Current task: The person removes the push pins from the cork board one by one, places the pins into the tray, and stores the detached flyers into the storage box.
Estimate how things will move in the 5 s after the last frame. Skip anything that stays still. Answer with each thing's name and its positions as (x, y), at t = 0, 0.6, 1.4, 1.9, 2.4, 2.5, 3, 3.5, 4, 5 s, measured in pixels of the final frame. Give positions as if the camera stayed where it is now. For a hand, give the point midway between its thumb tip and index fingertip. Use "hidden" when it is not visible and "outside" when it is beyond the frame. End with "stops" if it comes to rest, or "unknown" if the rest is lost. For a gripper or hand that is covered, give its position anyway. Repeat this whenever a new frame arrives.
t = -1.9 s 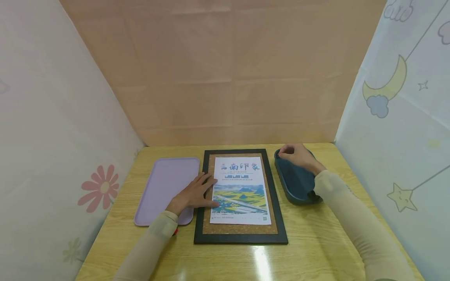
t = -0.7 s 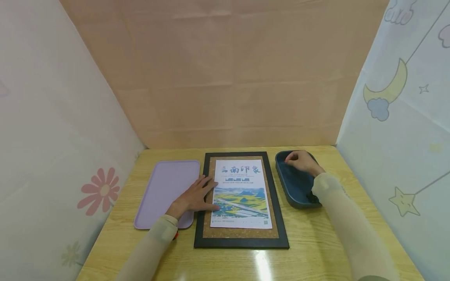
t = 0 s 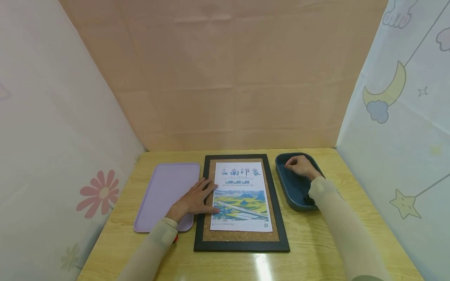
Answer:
right hand: (291, 168) (290, 169) (290, 169) (290, 169) (290, 169) (290, 168) (291, 164) (294, 162) (295, 156) (279, 163)

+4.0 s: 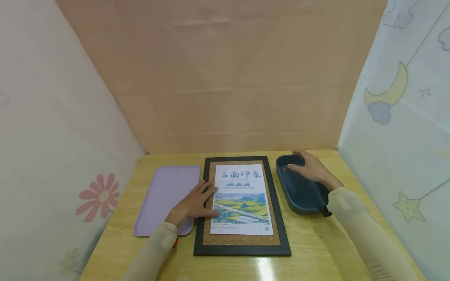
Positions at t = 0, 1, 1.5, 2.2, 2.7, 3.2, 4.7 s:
right hand: (295, 158) (279, 165) (269, 173) (261, 180) (260, 183) stops

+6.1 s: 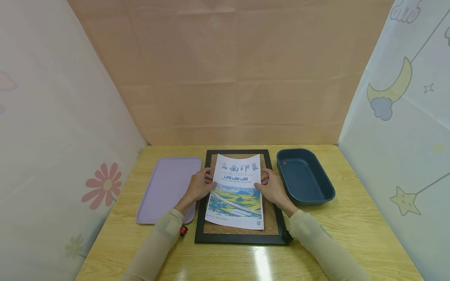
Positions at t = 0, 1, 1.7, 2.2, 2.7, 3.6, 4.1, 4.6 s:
landscape picture flyer: (236, 189) (236, 188) (230, 185) (220, 184) (208, 184) (190, 182) (182, 184) (177, 185)
left hand: (217, 176) (219, 179) (211, 176) (200, 176) (188, 176) (170, 176) (163, 177) (159, 178)
right hand: (262, 178) (262, 177) (257, 174) (247, 173) (235, 173) (216, 173) (207, 174) (202, 175)

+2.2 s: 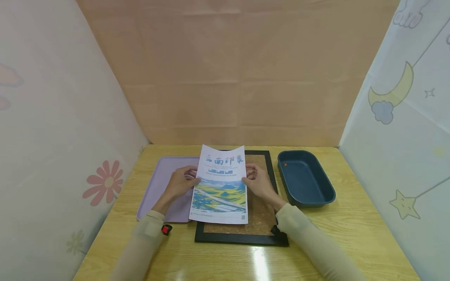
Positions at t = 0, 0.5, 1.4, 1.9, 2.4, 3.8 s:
landscape picture flyer: (221, 183) (209, 183) (191, 182) (183, 183) (178, 184) (174, 185)
left hand: (202, 175) (190, 176) (172, 175) (164, 175) (160, 177) (155, 179)
right hand: (248, 174) (236, 173) (217, 173) (208, 174) (203, 174) (199, 176)

